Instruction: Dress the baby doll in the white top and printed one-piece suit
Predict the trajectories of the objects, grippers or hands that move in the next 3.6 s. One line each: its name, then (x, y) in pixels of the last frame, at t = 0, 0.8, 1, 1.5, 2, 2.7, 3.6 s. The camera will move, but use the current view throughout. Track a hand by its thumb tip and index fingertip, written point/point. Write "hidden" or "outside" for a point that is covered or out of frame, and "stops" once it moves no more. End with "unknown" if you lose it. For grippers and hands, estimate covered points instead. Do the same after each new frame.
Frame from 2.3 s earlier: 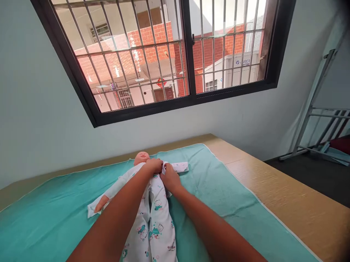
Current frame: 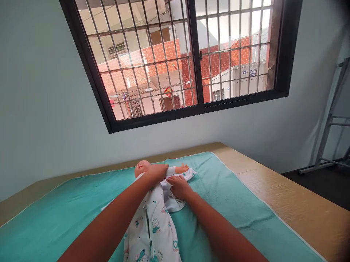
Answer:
baby doll: (147, 180) (146, 191) stops
white pants with teal print: (151, 226) (128, 239) (124, 245) (122, 261) (133, 256) outside outside
white top with teal print: (172, 191) (141, 195) stops
left hand: (167, 179)/(168, 176) (139, 198)/(135, 188) (141, 200)/(136, 194) (138, 246)/(137, 204) (139, 245)/(135, 210) (136, 257)/(134, 224) outside/(143, 242)
right hand: (173, 189)/(166, 184) (157, 186)/(159, 179) (154, 194)/(159, 188) (164, 229)/(158, 195) (160, 235)/(163, 200) (167, 234)/(167, 221) outside/(177, 246)

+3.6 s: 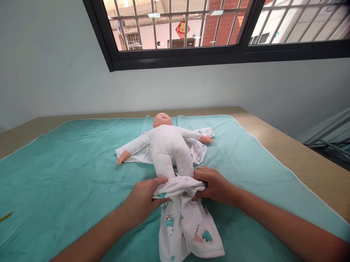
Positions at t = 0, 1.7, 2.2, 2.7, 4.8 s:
white pants with teal print: (185, 217) (185, 248) (188, 256) outside (66, 198)
left hand: (167, 196)/(167, 181) outside/(183, 260) unknown
right hand: (190, 201)/(202, 188) (218, 260)/outside unknown

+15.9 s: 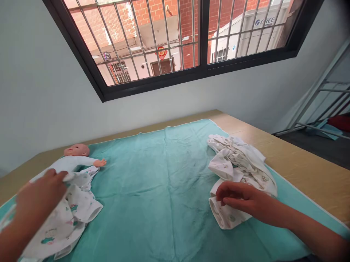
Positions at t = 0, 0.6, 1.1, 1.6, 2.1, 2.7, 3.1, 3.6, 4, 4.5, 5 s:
white top with pale green print: (243, 186) (243, 186) (243, 186) (243, 196) (247, 177) (239, 174) (239, 177) (238, 156) (193, 123) (143, 132) (150, 220)
crumpled white printed garment: (221, 154) (221, 154) (221, 154) (221, 154) (198, 155) (209, 151) (192, 149) (208, 160) stops
right hand: (223, 198)/(219, 200) (228, 143)/(227, 143) (225, 141)/(226, 141) (235, 150)/(248, 153) (283, 120)/(265, 121) (240, 127)/(237, 126) (239, 126)/(238, 129) (243, 115)/(254, 129) (156, 44)/(162, 56) (171, 97)/(179, 107) (161, 193)/(157, 173)

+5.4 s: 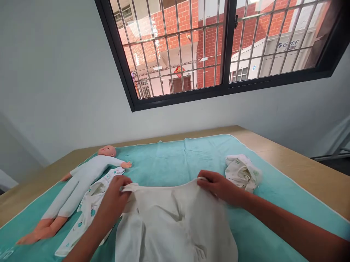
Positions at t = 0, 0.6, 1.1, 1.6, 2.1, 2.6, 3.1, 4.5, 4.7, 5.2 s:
baby doll: (85, 176) (85, 176) (85, 176) (85, 176) (85, 176) (85, 176) (85, 176) hidden (129, 148) (188, 161)
white top with pale green print: (175, 222) (174, 194) (174, 171) (174, 171) (175, 169) (176, 175) (180, 172) (169, 175) stops
left hand: (128, 188)/(130, 186) (126, 164)/(127, 162) (152, 165)/(149, 169) (163, 172)/(162, 164) (174, 176)/(179, 172) (167, 173)/(169, 169) (147, 171)/(146, 175) unknown
right hand: (198, 181)/(204, 188) (206, 139)/(206, 145) (203, 155)/(204, 154) (200, 182)/(211, 186) (225, 157)/(225, 157) (202, 156)/(208, 162) (208, 163)/(210, 163) unknown

